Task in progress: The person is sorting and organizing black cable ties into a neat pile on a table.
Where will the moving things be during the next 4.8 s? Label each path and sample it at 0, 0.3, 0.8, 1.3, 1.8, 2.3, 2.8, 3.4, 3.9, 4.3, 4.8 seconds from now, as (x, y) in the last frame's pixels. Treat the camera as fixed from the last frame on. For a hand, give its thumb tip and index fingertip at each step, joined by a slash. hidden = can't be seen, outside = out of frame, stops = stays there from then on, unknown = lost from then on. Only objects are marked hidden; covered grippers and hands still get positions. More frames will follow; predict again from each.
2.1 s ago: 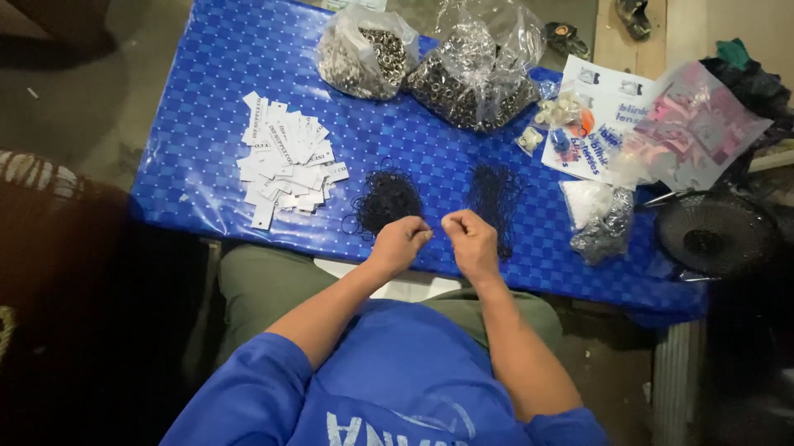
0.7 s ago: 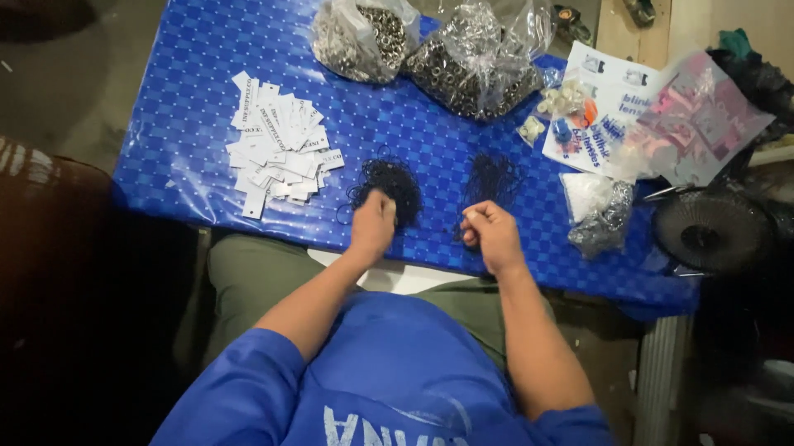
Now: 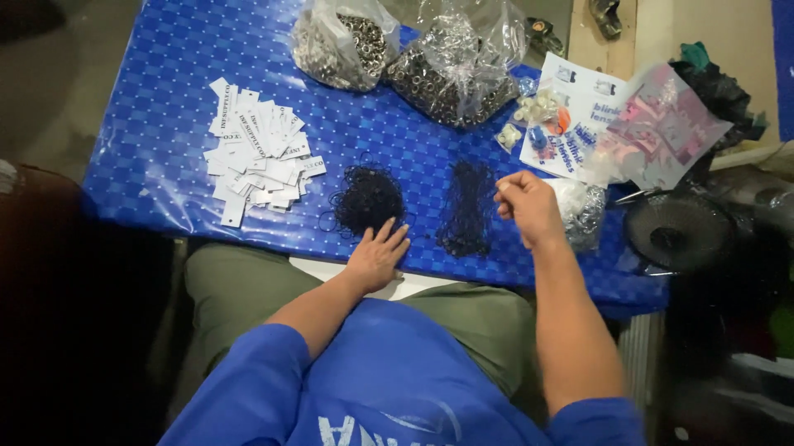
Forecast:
tangled bunch of black cable ties: (368, 201) (368, 201) (368, 201) (368, 201) (368, 201) (368, 201) (368, 201) (368, 201) (366, 195) (376, 205) (386, 193)
thin black cable tie: (496, 190) (532, 163) (474, 231) hidden hidden hidden hidden hidden hidden hidden hidden
thin black cable tie: hidden hidden hidden (404, 246) (407, 249) (441, 232) (516, 176) (483, 228) (481, 230) hidden hidden
left hand: (400, 274)/(407, 241) (389, 260)/(391, 234) (390, 256)/(397, 233) (383, 255)/(388, 237) (398, 251)/(397, 254) (413, 255)/(409, 253) (391, 266)/(396, 246) (372, 225)/(367, 196) (370, 224)/(376, 197) (368, 205)/(368, 196) (379, 185)/(382, 172)
right hand: (503, 185)/(500, 184) (543, 157)/(544, 152) (479, 240)/(482, 237) (413, 244)/(419, 234) (414, 247)/(413, 250) (450, 231)/(447, 225) (521, 176)/(521, 172) (493, 239)/(494, 235) (483, 243)/(490, 236) (421, 259)/(421, 252) (400, 244)/(403, 227)

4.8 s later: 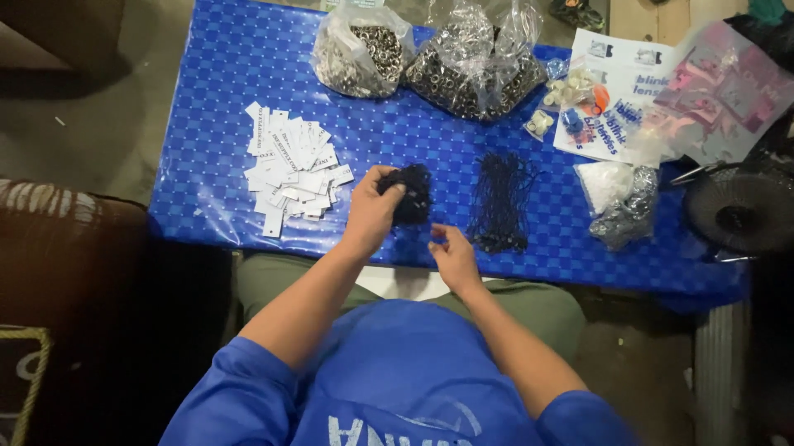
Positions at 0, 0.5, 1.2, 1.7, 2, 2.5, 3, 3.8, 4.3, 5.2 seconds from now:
thin black cable tie: hidden hidden hidden hidden (406, 223) (423, 226) (475, 197) (489, 225) (510, 207) (515, 234)
left hand: (399, 189)/(402, 176) (418, 193)/(412, 178) (368, 206)/(358, 196) (375, 211)/(366, 214) (407, 219)/(404, 221) (423, 225)/(419, 219) (425, 247)/(427, 247) (412, 241)/(415, 242) (407, 236)/(412, 232) (405, 239)/(406, 232)
right hand: (432, 245)/(433, 228) (426, 229)/(428, 215) (433, 252)/(443, 232) (436, 244)/(438, 230) (402, 229)/(405, 222) (425, 223)/(426, 230) (481, 203)/(478, 191) (495, 227)/(490, 224) (515, 210)/(511, 205) (517, 244)/(522, 240)

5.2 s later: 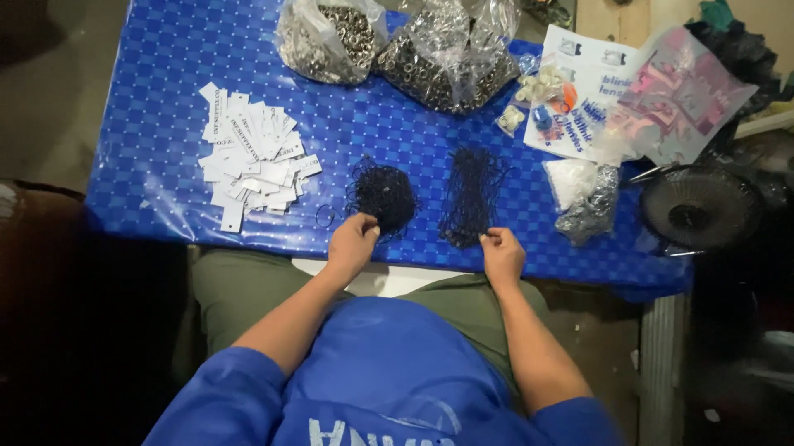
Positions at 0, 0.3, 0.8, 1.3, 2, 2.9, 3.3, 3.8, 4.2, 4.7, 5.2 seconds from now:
tangled bunch of black cable ties: (383, 198) (383, 198) (383, 198) (385, 199) (372, 202) (361, 205) stops
thin black cable tie: hidden hidden hidden (397, 235) (411, 219) (414, 196) (436, 192) (495, 183) (517, 143) (477, 209) hidden
left hand: (374, 231)/(375, 223) (338, 215)/(334, 204) (333, 216)/(330, 203) (378, 209)/(380, 206) (371, 232)/(366, 185) (411, 202)/(412, 200) (387, 200)/(393, 205) (363, 206)/(360, 207) (362, 212)/(357, 212) (381, 208)/(380, 212) (401, 227)/(401, 226)
right hand: (485, 237)/(490, 232) (484, 240)/(489, 234) (444, 242)/(445, 237) (399, 249)/(399, 239) (421, 220)/(417, 219) (424, 200)/(417, 192) (442, 191)/(437, 193) (501, 182)/(495, 183) (521, 142)/(521, 137) (477, 213)/(481, 212) (439, 237)/(441, 220)

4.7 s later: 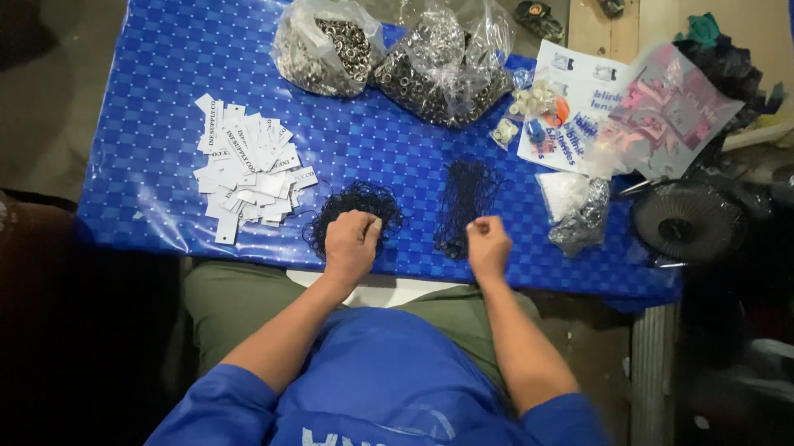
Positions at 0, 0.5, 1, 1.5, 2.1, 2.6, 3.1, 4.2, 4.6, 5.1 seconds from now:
thin black cable tie: hidden (398, 238) (410, 245) (477, 214) (498, 162) (465, 222) (527, 175) (473, 235) (474, 233) hidden
left hand: (377, 222)/(376, 227) (397, 241)/(397, 240) (395, 251)/(395, 251) (389, 258)/(391, 260) (377, 243)/(371, 226) (361, 238)/(353, 218) (347, 246)/(354, 230) (346, 251)/(354, 232) (357, 249)/(354, 221) (350, 225)/(352, 213)
right hand: (471, 226)/(476, 225) (434, 250)/(437, 234) (423, 246)/(420, 243) (483, 213)/(479, 212) (502, 162)/(499, 159) (472, 222)/(470, 223) (534, 165)/(534, 166) (476, 245)/(477, 246) (477, 244)/(478, 241) (423, 261)/(422, 259)

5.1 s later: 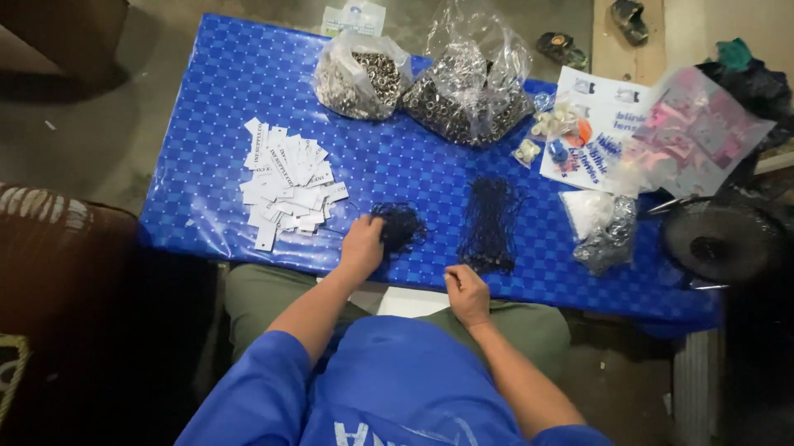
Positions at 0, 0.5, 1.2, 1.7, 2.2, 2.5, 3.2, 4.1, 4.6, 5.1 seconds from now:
thin black cable tie: hidden hidden hidden (414, 250) (417, 254) (438, 250) (501, 217) (508, 255) hidden hidden
left hand: (377, 238)/(379, 227) (377, 248)/(364, 223) (386, 269)/(382, 235) (386, 274)/(383, 239) (415, 262)/(422, 236) (409, 255)/(404, 256) (409, 267)/(406, 240) (398, 277)/(400, 241) (393, 273)/(393, 243) (378, 272)/(386, 251)
right hand: (447, 275)/(446, 273) (421, 262)/(424, 246) (418, 255)/(420, 242) (416, 260)/(417, 263) (423, 258)/(422, 254) (452, 249)/(451, 242) (505, 215)/(505, 209) (513, 263)/(516, 257) (456, 263)/(456, 255) (414, 240)/(414, 217)

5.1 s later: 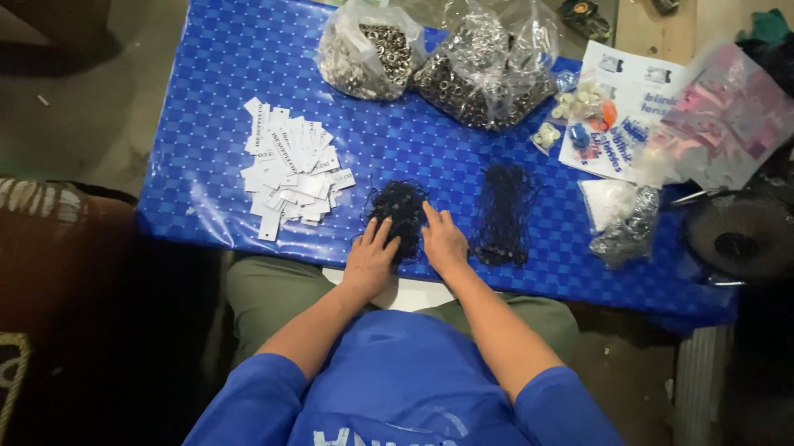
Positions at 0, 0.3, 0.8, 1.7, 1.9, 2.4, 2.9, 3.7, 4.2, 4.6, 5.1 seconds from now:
thin black cable tie: hidden (427, 226) (440, 236) (430, 255) (429, 252) (424, 223) (422, 238) (468, 222) (524, 200) (576, 158) (520, 248)
left hand: (388, 262)/(396, 240) (389, 267)/(398, 240) (397, 271)/(400, 242) (405, 214)/(407, 210) (404, 217)/(405, 216) (421, 225)/(420, 222) (417, 240)/(423, 232) (422, 236)/(424, 232) (418, 246)/(416, 239) (401, 265)/(407, 236) (402, 264)/(405, 236)
right hand: (425, 229)/(425, 206) (430, 232)/(436, 236) (451, 238)/(447, 233) (433, 270)/(430, 261) (437, 261)/(432, 255) (429, 236)/(427, 224) (426, 243)/(426, 244) (470, 219)/(472, 219) (530, 197)/(528, 191) (582, 158)/(587, 152) (524, 256)/(530, 255)

